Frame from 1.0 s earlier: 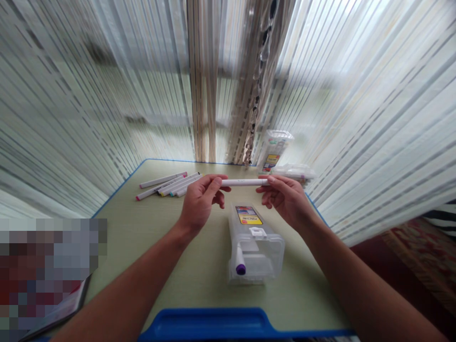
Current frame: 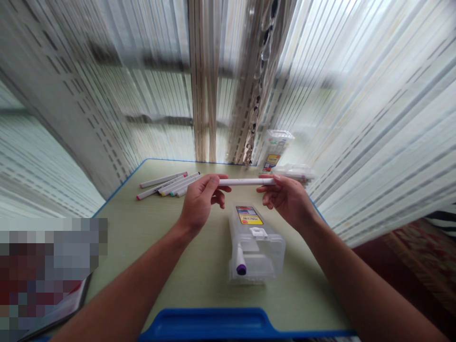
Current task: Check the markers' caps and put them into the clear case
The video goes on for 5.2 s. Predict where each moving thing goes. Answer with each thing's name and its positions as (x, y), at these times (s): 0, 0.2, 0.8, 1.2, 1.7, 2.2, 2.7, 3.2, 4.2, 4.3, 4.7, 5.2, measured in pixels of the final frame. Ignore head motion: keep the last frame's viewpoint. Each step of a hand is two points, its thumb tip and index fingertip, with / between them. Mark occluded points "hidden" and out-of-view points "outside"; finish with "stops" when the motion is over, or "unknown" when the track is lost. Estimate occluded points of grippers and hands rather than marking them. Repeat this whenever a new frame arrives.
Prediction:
left hand: (221, 176)/(228, 179) (221, 176)/(228, 179) (225, 176)/(228, 180) (232, 183)/(229, 181) (234, 186)/(230, 185) (236, 188)/(232, 186) (230, 184)/(230, 183) (227, 179)/(230, 181) (220, 175)/(227, 178) stops
right hand: (272, 178)/(261, 178) (272, 177)/(261, 177) (271, 176)/(261, 179) (266, 180)/(261, 181) (261, 185)/(259, 184) (262, 184)/(260, 184) (261, 183)/(259, 184) (264, 180)/(257, 182) (269, 177)/(258, 179) unknown

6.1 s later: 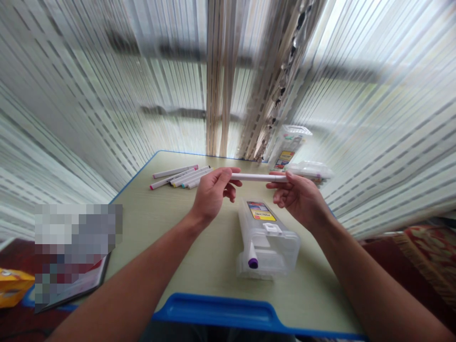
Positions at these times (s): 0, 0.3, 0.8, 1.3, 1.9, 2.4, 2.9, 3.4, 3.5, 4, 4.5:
left hand: (234, 168)/(241, 172) (235, 168)/(241, 173) (235, 168)/(241, 173) (234, 169)/(241, 173) (234, 169)/(241, 175) (236, 169)/(240, 175) (246, 178)/(242, 177) (247, 180)/(242, 179) (248, 181)/(242, 179) (248, 181)/(244, 180) (246, 178)/(243, 179)
right hand: (284, 173)/(271, 175) (283, 173)/(271, 175) (283, 173)/(271, 175) (283, 174)/(272, 176) (284, 173)/(271, 175) (284, 173)/(273, 176) (280, 176)/(275, 179) (276, 181)/(275, 181) stops

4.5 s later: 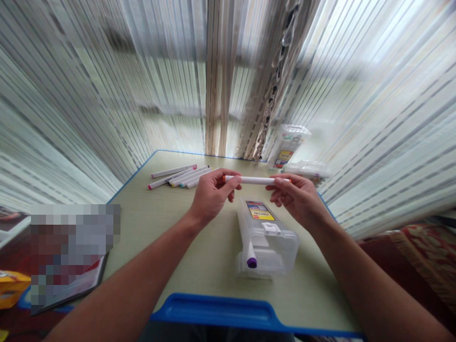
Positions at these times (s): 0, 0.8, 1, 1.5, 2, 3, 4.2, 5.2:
left hand: (244, 178)/(242, 178) (237, 172)/(241, 175) (234, 171)/(241, 174) (233, 170)/(240, 173) (236, 171)/(241, 175) (246, 179)/(242, 180) (236, 171)/(242, 174) (233, 170)/(241, 173)
right hand: (274, 180)/(271, 180) (281, 176)/(271, 176) (281, 176)/(271, 175) (282, 175)/(271, 174) (282, 174)/(273, 173) (274, 180)/(272, 180) (282, 174)/(271, 175) (283, 173)/(271, 174)

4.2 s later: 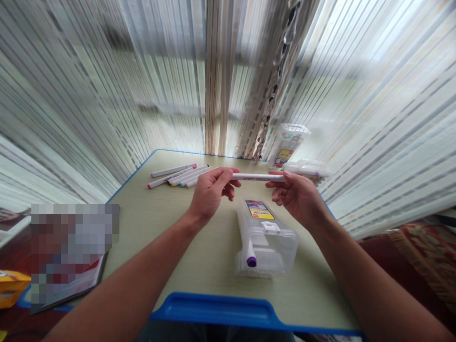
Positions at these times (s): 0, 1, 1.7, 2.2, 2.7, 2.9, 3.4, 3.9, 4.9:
left hand: (235, 170)/(241, 173) (232, 169)/(240, 172) (233, 169)/(241, 172) (238, 170)/(241, 174) (246, 178)/(241, 177) (247, 180)/(241, 179) (246, 180)/(242, 179) (243, 177)/(242, 177) (233, 170)/(239, 172)
right hand: (282, 173)/(271, 174) (282, 172)/(271, 173) (282, 173)/(271, 174) (283, 171)/(273, 174) (274, 179)/(273, 177) (273, 181)/(273, 178) (273, 179)/(273, 179) (274, 179)/(273, 179) (281, 175)/(272, 174)

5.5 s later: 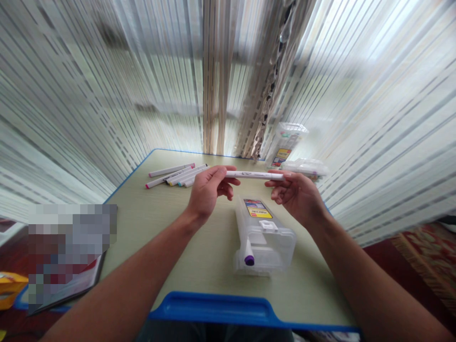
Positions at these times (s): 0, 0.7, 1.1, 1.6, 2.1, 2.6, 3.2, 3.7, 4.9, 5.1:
left hand: (229, 168)/(236, 170) (231, 168)/(236, 171) (235, 172)/(237, 172) (239, 173)/(239, 171) (249, 183)/(246, 175) (253, 189)/(250, 177) (253, 191)/(251, 178) (242, 181)/(240, 175) (236, 181)/(234, 179) (239, 180)/(234, 177)
right hand: (283, 177)/(271, 173) (282, 177)/(271, 173) (279, 176)/(270, 173) (272, 178)/(267, 178) (271, 180)/(267, 178) (269, 182)/(264, 179) (269, 182)/(264, 179) (274, 176)/(274, 175) (273, 183)/(272, 176) (277, 177)/(275, 175)

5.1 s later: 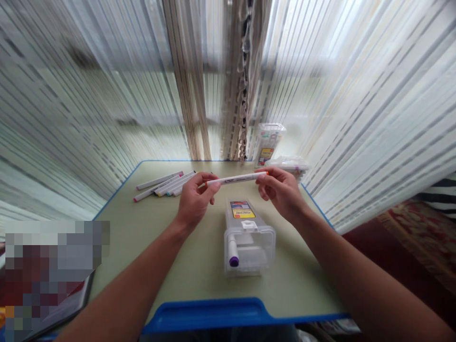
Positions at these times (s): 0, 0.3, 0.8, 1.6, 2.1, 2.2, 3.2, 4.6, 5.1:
left hand: (222, 184)/(218, 181) (230, 190)/(224, 185) (222, 183)/(218, 181) (222, 182)/(217, 180) (224, 186)/(219, 182) (224, 185)/(219, 182) (219, 181)/(220, 179) stops
right hand: (257, 177)/(256, 175) (254, 183)/(252, 181) (254, 179)/(255, 178) (254, 180)/(255, 176) (251, 184)/(250, 182) (251, 183)/(251, 182) (252, 181)/(250, 178) (250, 181)/(249, 184) (249, 184)/(247, 181)

